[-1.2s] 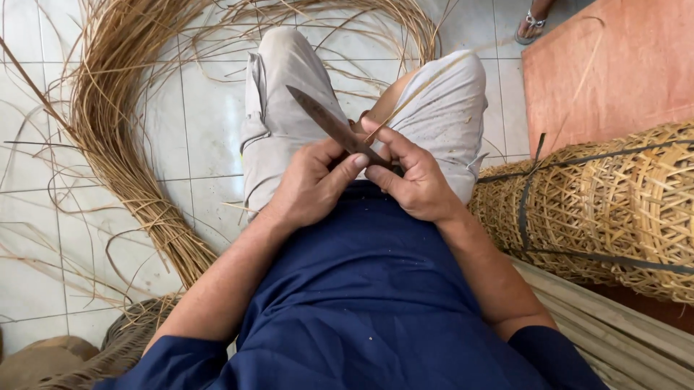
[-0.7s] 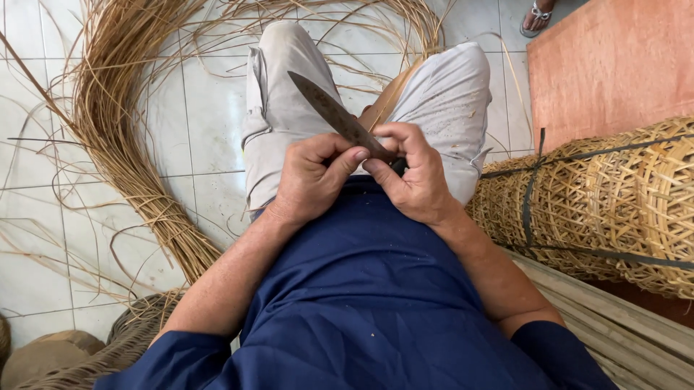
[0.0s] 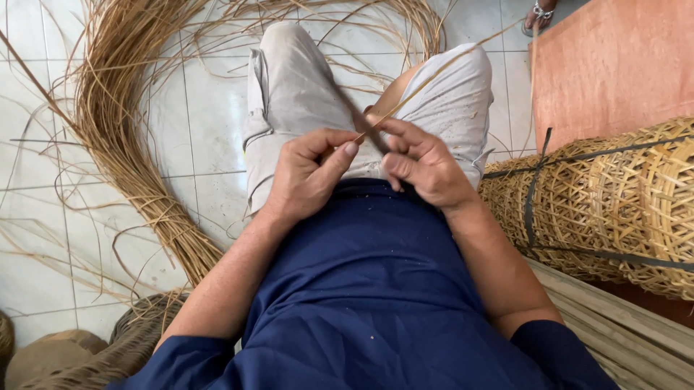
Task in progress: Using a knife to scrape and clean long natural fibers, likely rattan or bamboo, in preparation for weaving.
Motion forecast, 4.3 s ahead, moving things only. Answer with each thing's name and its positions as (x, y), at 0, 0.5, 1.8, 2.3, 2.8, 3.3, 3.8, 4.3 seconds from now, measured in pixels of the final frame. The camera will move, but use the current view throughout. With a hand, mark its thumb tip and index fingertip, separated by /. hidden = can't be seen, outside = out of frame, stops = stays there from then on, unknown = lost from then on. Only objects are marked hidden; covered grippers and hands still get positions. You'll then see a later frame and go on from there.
knife with black handle: (370, 132) (400, 144) (470, 86) (428, 117) (419, 127) (443, 91) (400, 160) (418, 115)
single thin rattan strip: (436, 74) (429, 77) (440, 78) (424, 82) (426, 90) (437, 81) (425, 114) (418, 97)
left hand: (354, 144)/(360, 140) (357, 146)/(363, 147) (342, 153)/(344, 161) (354, 148)/(354, 157) (358, 154)/(356, 162) (351, 151)/(352, 160) (356, 154)/(353, 163) (350, 165)/(344, 176)
right hand: (382, 161)/(373, 123) (390, 155)/(374, 114) (472, 92)/(453, 53) (422, 127)/(405, 86) (411, 133)/(393, 102) (438, 110)/(419, 100) (403, 146)/(385, 119) (417, 140)/(402, 101)

